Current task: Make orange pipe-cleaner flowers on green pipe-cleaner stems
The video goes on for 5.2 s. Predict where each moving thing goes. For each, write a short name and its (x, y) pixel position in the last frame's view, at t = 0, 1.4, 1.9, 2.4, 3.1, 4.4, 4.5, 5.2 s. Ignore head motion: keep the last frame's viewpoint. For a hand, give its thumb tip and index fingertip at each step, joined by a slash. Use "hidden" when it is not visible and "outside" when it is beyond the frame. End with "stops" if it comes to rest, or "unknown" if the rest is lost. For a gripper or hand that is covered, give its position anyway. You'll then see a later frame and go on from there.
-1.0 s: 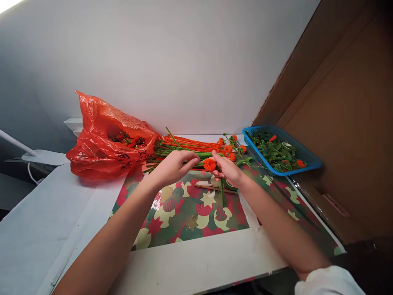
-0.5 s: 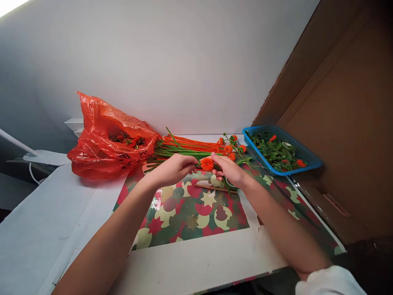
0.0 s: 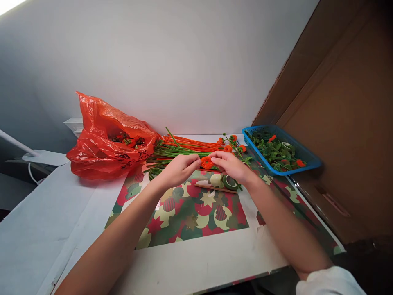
left hand: (200, 162)/(193, 170) (199, 162)/(188, 169) (204, 162)/(198, 174) (209, 165)/(202, 172) (212, 162)/(206, 168) (210, 163)/(205, 170) stops
right hand: (208, 158)/(209, 162) (221, 152)/(225, 158) (213, 164)/(217, 171) (210, 162)/(214, 170) (210, 159)/(216, 167) stops

